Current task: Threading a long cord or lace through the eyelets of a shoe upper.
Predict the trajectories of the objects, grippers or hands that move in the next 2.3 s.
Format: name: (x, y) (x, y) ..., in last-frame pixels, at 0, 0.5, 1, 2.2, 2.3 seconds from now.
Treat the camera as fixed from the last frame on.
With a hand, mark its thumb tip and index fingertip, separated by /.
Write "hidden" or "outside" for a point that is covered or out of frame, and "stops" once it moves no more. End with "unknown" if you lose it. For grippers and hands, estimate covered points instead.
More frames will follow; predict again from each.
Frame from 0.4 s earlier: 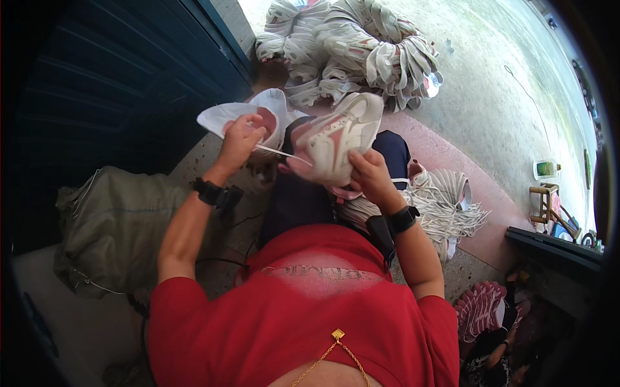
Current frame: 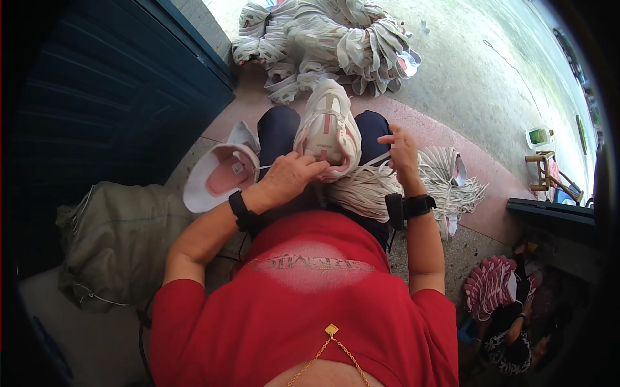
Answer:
white and pink shoe upper: (327, 131) (331, 134) (331, 126) (331, 111) (331, 111)
long white cord: (376, 160) (384, 141) (336, 183) (387, 143) (383, 145)
left hand: (314, 182)/(325, 171) (320, 190)/(327, 183) (306, 169)/(316, 163) (308, 134)/(316, 142) (306, 129)/(315, 140)
right hand: (396, 131)/(389, 132) (357, 157)/(365, 147) (335, 171)/(328, 167) (330, 135)/(325, 136) (326, 144)/(322, 146)

